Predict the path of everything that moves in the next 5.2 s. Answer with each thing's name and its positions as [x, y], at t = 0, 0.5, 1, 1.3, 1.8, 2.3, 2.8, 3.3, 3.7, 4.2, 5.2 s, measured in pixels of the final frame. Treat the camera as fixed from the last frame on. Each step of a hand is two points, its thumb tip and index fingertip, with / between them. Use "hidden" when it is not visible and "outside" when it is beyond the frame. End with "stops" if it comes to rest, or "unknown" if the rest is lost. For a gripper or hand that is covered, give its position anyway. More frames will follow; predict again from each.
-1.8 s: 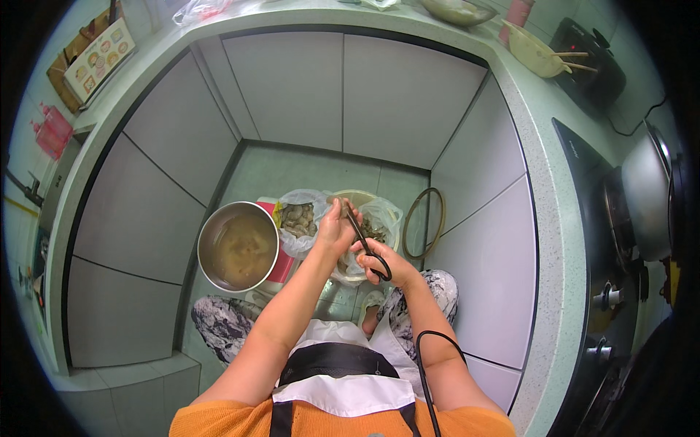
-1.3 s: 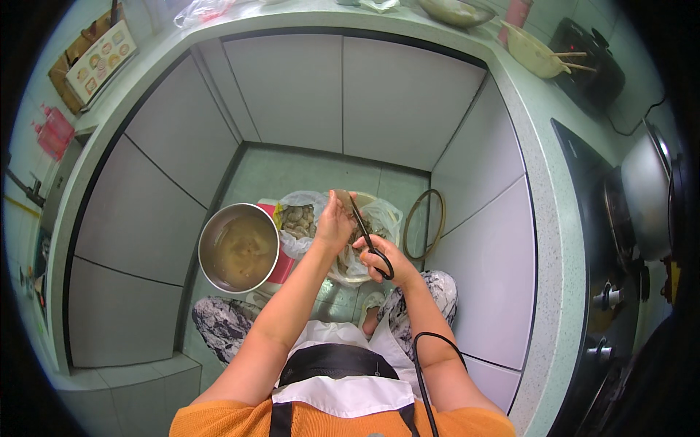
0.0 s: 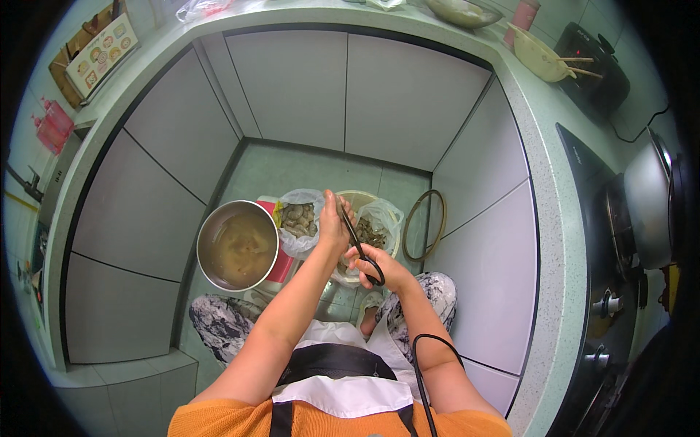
right hand: [354, 262]/[350, 258] [356, 261]/[350, 260] [360, 262]/[353, 261] [360, 261]/[353, 261] [360, 257]/[352, 257] [360, 258]/[354, 256] [363, 257]/[353, 257] [367, 253]/[357, 254] [364, 256]/[357, 253] [364, 254]/[354, 252] [374, 250]/[356, 252]

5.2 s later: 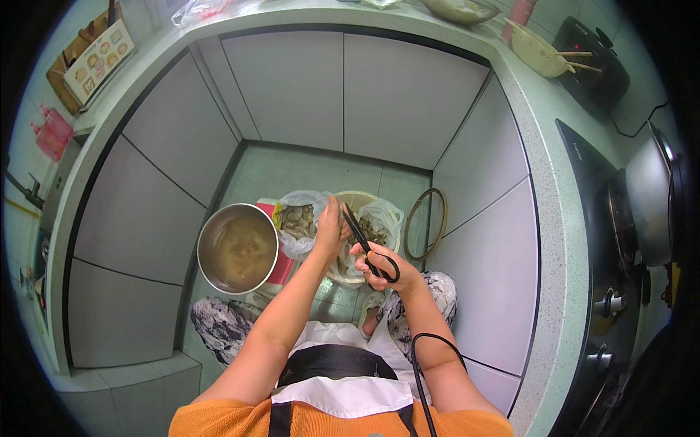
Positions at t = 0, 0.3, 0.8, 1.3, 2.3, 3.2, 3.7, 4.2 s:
black kitchen scissors: [363, 240] [365, 239] [364, 241] [371, 245] [373, 239] [360, 226] [372, 218] [368, 218]
raw grey shrimp: [341, 217] [344, 218] [344, 219] [355, 228] [352, 226] [350, 235] [345, 228] [342, 236]
left hand: [332, 197]/[344, 213] [335, 199]/[345, 215] [339, 201]/[347, 213] [350, 214]/[360, 220] [357, 232]/[354, 217] [350, 249]/[351, 238] [343, 250]/[341, 227] [342, 248]/[337, 233]
right hand: [372, 251]/[355, 253] [372, 248]/[355, 249] [366, 253]/[353, 250] [376, 251]/[363, 254] [372, 249]/[363, 247] [350, 242]/[354, 223] [355, 230]/[361, 216] [352, 233]/[357, 214]

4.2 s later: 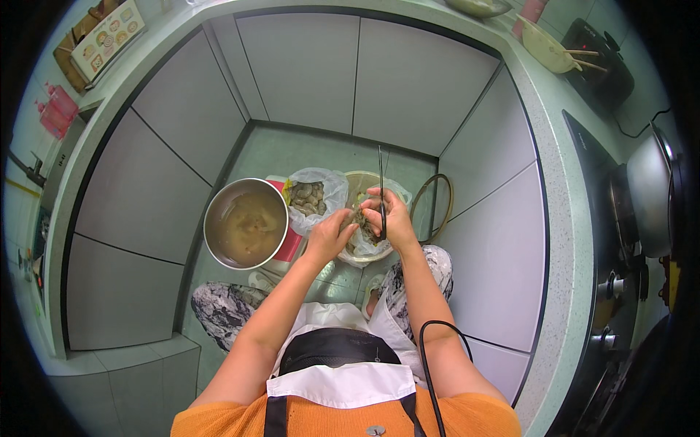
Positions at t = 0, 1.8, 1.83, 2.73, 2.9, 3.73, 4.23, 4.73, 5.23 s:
black kitchen scissors: [383, 196] [378, 199] [378, 199] [394, 195] [392, 196] [385, 198] [381, 201] [351, 209] [328, 207]
raw grey shrimp: [354, 214] [361, 213] [361, 213] [362, 212] [355, 211] [337, 222] [334, 220] [304, 223] [276, 222]
left hand: [354, 226]/[350, 210] [361, 222]/[360, 216] [362, 222]/[360, 217] [361, 221]/[357, 216] [354, 215]/[354, 215] [333, 205]/[344, 203] [326, 199]/[347, 201] [295, 207]/[308, 203] [264, 216]/[268, 208]
right hand: [367, 210]/[371, 192] [366, 219]/[371, 197] [366, 218]/[371, 197] [375, 207]/[380, 194] [376, 206]/[378, 194] [370, 211]/[376, 204] [374, 215]/[376, 204] [353, 232]/[358, 200] [330, 217]/[335, 204]

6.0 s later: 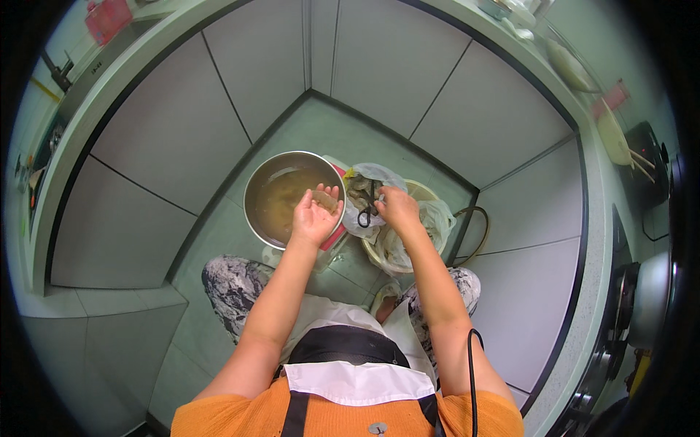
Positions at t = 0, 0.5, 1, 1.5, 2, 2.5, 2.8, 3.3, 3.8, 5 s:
raw grey shrimp: [325, 200] [388, 228] [416, 232] [407, 225] [410, 221] [407, 220] [407, 221] [402, 220] stops
left hand: [308, 189]/[319, 185] [383, 206]/[393, 205] [416, 221]/[421, 214] [406, 234]/[412, 220] [408, 237]/[418, 230] [405, 233]/[413, 228] [405, 230]/[411, 228] [402, 230]/[407, 227] [403, 229]/[408, 227] [403, 223]/[404, 227]
right hand: [379, 204]/[384, 195] [425, 234]/[426, 228] [422, 239]/[423, 231] [418, 237]/[420, 227] [417, 239]/[420, 229] [412, 236]/[417, 227] [412, 234]/[413, 226] [411, 234]/[412, 226] [412, 230]/[412, 222] [410, 230]/[414, 221]

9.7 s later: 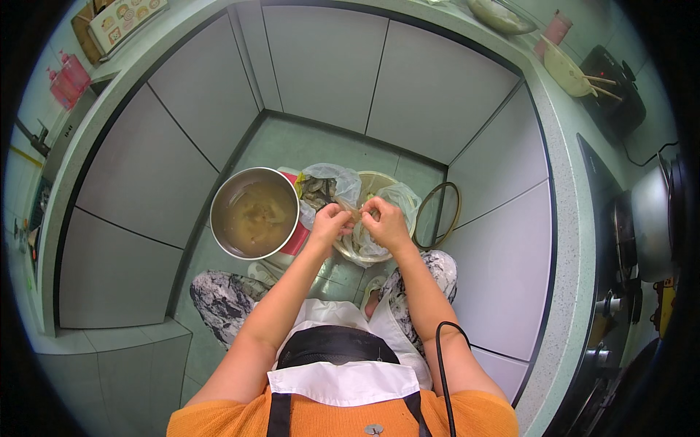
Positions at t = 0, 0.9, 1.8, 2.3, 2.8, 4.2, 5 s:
raw grey shrimp: [349, 210] [348, 207] [345, 206] [340, 204] [361, 203] [366, 210] [365, 210]
right hand: [365, 215]/[368, 211] [360, 215]/[364, 208] [373, 213]/[375, 211] [381, 219]/[380, 218] [373, 207]/[374, 197] [376, 205]/[369, 204] [374, 209]/[370, 203]

